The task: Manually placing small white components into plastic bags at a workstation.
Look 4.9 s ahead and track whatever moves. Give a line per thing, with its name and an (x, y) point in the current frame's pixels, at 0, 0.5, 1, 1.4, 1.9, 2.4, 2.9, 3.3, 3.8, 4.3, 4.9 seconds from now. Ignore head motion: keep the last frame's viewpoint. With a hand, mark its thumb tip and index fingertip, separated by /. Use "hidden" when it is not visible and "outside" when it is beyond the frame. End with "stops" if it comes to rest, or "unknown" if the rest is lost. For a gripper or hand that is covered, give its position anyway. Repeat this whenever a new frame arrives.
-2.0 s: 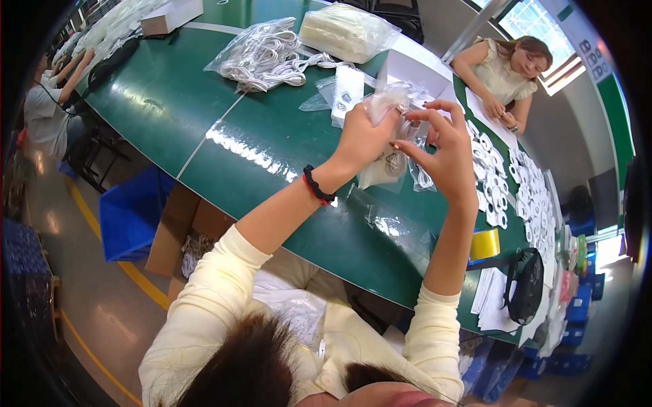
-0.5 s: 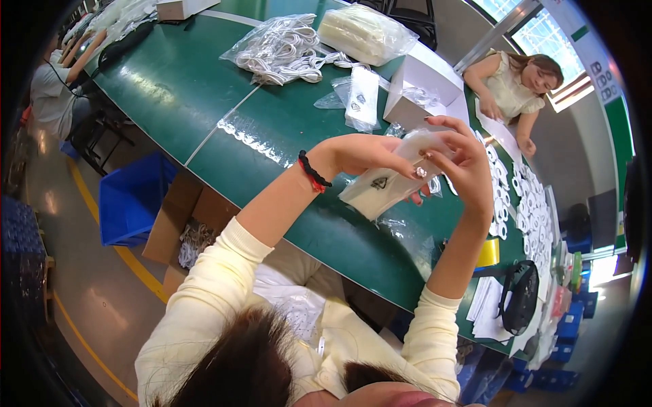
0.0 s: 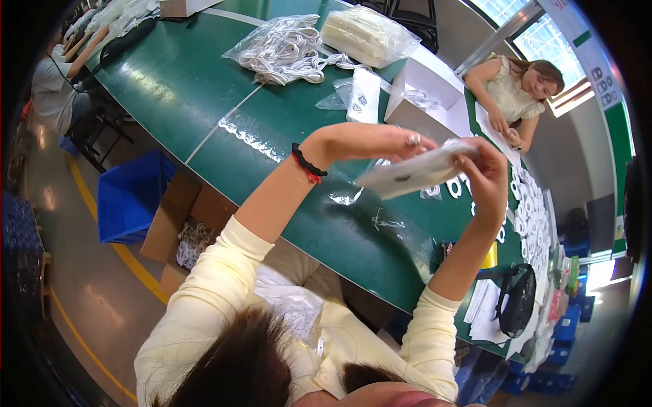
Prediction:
stack of clear plastic bags: (410, 171) (392, 179) (384, 164) (381, 169) (348, 131) (288, 98) (321, 120) (334, 139) (341, 139) (343, 132) (342, 128)
coiled white cable: hidden hidden hidden hidden hidden (322, 76) (377, 70) (377, 99) (372, 105) (349, 126) (415, 154)
small clear plastic bag: hidden hidden hidden hidden hidden hidden hidden (343, 128) (350, 129) (346, 134) (414, 143)
left hand: (420, 145)/(434, 156) (435, 139)/(432, 156) (399, 94)/(417, 135) (407, 104)/(416, 148) (377, 90)/(384, 109) (289, 44)/(316, 66) (334, 63)/(356, 96) (356, 84)/(369, 112) (362, 89)/(376, 117) (347, 72)/(370, 100) (353, 79)/(366, 103)
right hand: (455, 155)/(455, 142) (430, 141)/(431, 124) (408, 142)/(407, 132) (405, 151)/(412, 141) (415, 107)/(410, 97) (318, 86)/(319, 79) (404, 57)/(396, 57) (387, 76)/(396, 92) (373, 83)/(385, 87) (358, 107)/(364, 93) (427, 110)/(427, 106)

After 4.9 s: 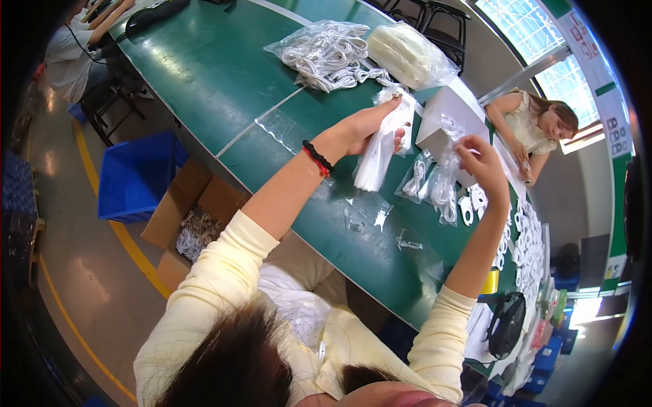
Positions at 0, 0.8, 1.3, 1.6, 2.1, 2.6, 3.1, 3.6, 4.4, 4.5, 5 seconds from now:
stack of clear plastic bags: (381, 148) (374, 148) (367, 124) (354, 113) (366, 126) (378, 144) (378, 146) (380, 146) (383, 144) stops
coiled white cable: hidden (376, 75) (390, 76) (399, 77) (412, 79) (417, 96) (406, 110) (393, 122) (421, 173) (438, 177) hidden
small clear plastic bag: hidden hidden hidden hidden hidden (383, 137) (385, 136) (385, 139) (424, 162) (440, 165) hidden
left hand: (400, 102)/(407, 127) (397, 106)/(403, 120) (360, 74)/(374, 88) (346, 68)/(360, 80) (367, 76)/(379, 96) (389, 97)/(400, 113) (392, 101)/(406, 121) (384, 95)/(403, 115) (390, 92)/(405, 106) (385, 87)/(403, 102) (386, 81)/(406, 104)
right hand: (462, 145)/(462, 140) (398, 130)/(407, 126) (377, 82)/(377, 80) (369, 86)/(364, 73) (429, 70)/(423, 71) (422, 87)/(434, 85) (412, 95)/(419, 94) (399, 118)/(407, 101) (449, 129)/(443, 136) (457, 134)/(453, 140) (390, 117)/(390, 105)

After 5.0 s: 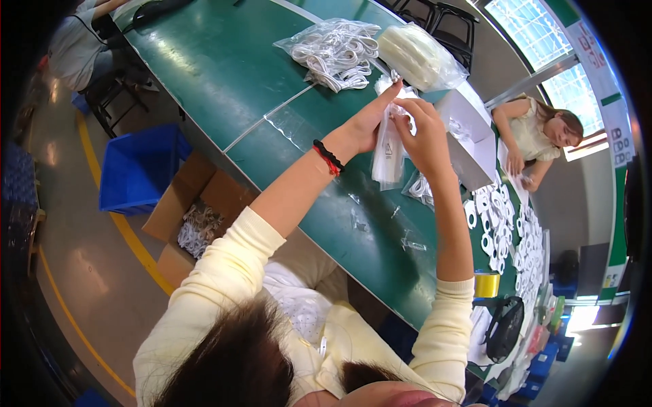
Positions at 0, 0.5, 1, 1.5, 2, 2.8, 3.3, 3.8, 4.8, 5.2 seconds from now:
stack of clear plastic bags: (389, 140) (384, 140) (377, 130) (373, 117) (373, 120) (377, 133) (384, 148) (389, 151) (396, 144) (396, 147)
coiled white cable: hidden hidden hidden hidden hidden (442, 85) (417, 115) (411, 124) (400, 147) (399, 152)
small clear plastic bag: hidden hidden (400, 136) (385, 126) (380, 123) (381, 131) (391, 143) (396, 143) (398, 147) (399, 151)
left hand: (397, 81)/(415, 105) (394, 90)/(409, 110) (387, 91)/(399, 102) (370, 76)/(384, 84) (373, 77)/(385, 85) (389, 87)/(400, 103) (404, 102)/(415, 123) (406, 101)/(420, 121) (399, 92)/(422, 106) (406, 98)/(423, 114)
right hand: (399, 117)/(399, 106) (395, 125)/(400, 118) (408, 93)/(409, 88) (388, 81)/(395, 79) (391, 76)/(399, 80) (468, 77)/(459, 73) (439, 93)/(431, 93) (430, 93)/(428, 100) (411, 132)/(419, 117) (416, 130)/(421, 125)

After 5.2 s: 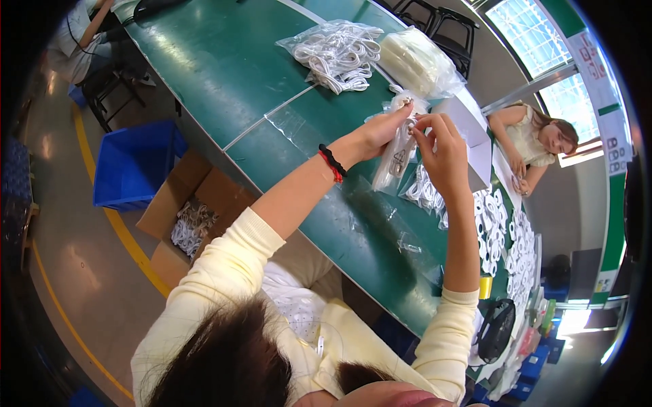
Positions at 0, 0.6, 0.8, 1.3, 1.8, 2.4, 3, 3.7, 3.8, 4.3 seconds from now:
stack of clear plastic bags: (394, 151) (387, 157) (386, 149) (377, 130) (377, 128) (379, 138) (377, 143) (381, 153) (378, 156) (382, 160)
coiled white cable: (397, 156) (424, 178) (451, 195) hidden hidden hidden hidden hidden hidden hidden
coiled white cable: (395, 90) (395, 90) (397, 90) (400, 91) (410, 79) (393, 125) (408, 131) (419, 128) (419, 130) (435, 124)
small clear plastic bag: (397, 155) (428, 168) (455, 187) hidden hidden hidden hidden hidden hidden hidden
small clear plastic bag: hidden hidden hidden hidden hidden hidden (385, 156) (390, 164) (392, 168) (392, 169)
left hand: (407, 103)/(422, 119) (421, 121)/(422, 133) (410, 117)/(417, 124) (379, 99)/(389, 98) (388, 96)/(399, 101) (384, 89)/(401, 105) (397, 101)/(404, 116) (408, 113)/(413, 133) (412, 121)/(414, 141) (414, 117)/(421, 140)
right hand: (415, 135)/(420, 130) (442, 151)/(442, 140) (465, 169)/(466, 158) (415, 101)/(415, 94) (425, 74)/(419, 67) (390, 129)/(389, 112) (408, 129)/(404, 125) (412, 128)/(435, 114) (413, 141)/(434, 119) (431, 126)/(441, 112)

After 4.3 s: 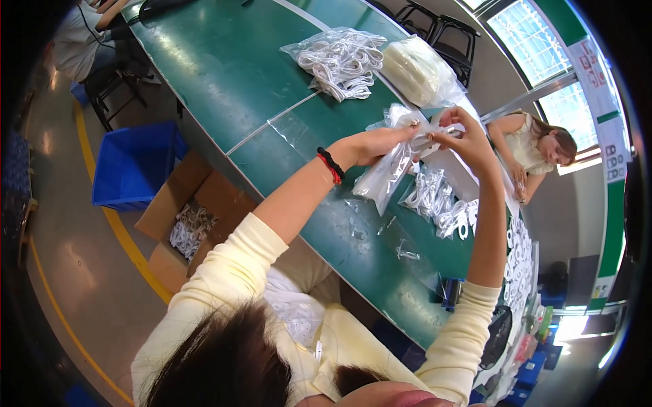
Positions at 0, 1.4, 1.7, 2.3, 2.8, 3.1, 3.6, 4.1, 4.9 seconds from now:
stack of clear plastic bags: (383, 168) (397, 168) (396, 168) (392, 164) (390, 160) (392, 164) (395, 164) (382, 140) (339, 90)
coiled white cable: (436, 133) (427, 128) (427, 126) (423, 134) (424, 142) (423, 162) (398, 191) (456, 205) hidden
small clear plastic bag: (393, 177) (404, 166) (401, 173) (396, 171) (395, 172) (402, 197) (399, 192) (459, 196) hidden
left hand: (416, 126)/(422, 148) (414, 119)/(429, 135) (415, 118)/(429, 130) (417, 127)/(425, 141) (417, 139)/(418, 130) (429, 145)/(432, 133) (425, 135)/(424, 128) (394, 97)/(402, 106) (316, 47)/(336, 48)
right hand: (433, 135)/(442, 121) (429, 140)/(438, 130) (421, 148)/(427, 142) (424, 147)/(430, 143) (433, 147)/(437, 141) (444, 138)/(446, 132) (421, 175)/(432, 170) (468, 182)/(471, 172) (350, 119)/(345, 100)

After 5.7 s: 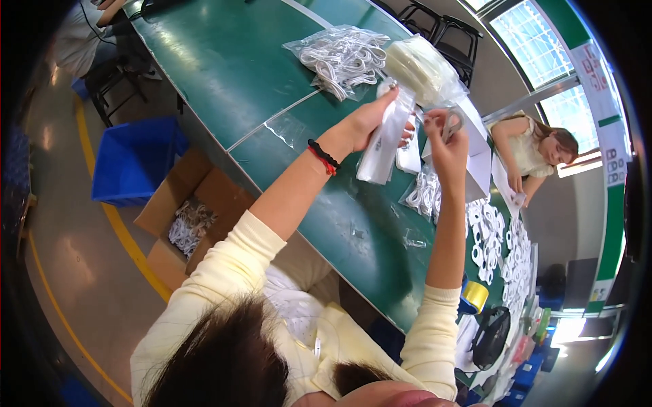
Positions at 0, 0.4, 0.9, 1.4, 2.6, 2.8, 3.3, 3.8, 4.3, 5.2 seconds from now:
stack of clear plastic bags: (386, 137) (391, 172) (391, 176) (393, 170) (392, 181) (391, 180) (389, 183) (389, 191) (397, 181) (398, 170)
coiled white cable: (448, 122) (414, 160) (428, 166) (428, 163) (444, 164) (448, 164) (449, 170) (430, 173) (405, 177) (440, 187)
small clear plastic bag: hidden hidden hidden hidden (428, 150) (428, 151) (419, 161) (415, 176) (407, 174) (445, 182)
left hand: (393, 88)/(411, 114) (421, 127)/(428, 147) (425, 150)/(426, 156) (419, 143)/(420, 136) (430, 140)/(430, 159) (429, 142)/(431, 160) (427, 146)/(429, 165) (431, 157)/(432, 179) (421, 130)/(434, 153) (421, 128)/(424, 149)
right hand: (436, 124)/(430, 115) (411, 167)/(419, 146) (419, 172)/(428, 158) (422, 166)/(432, 158) (433, 170)/(437, 157) (446, 174)/(454, 160) (453, 173)/(453, 170) (444, 171)/(454, 154) (434, 166)/(445, 156) (470, 175)/(474, 162)

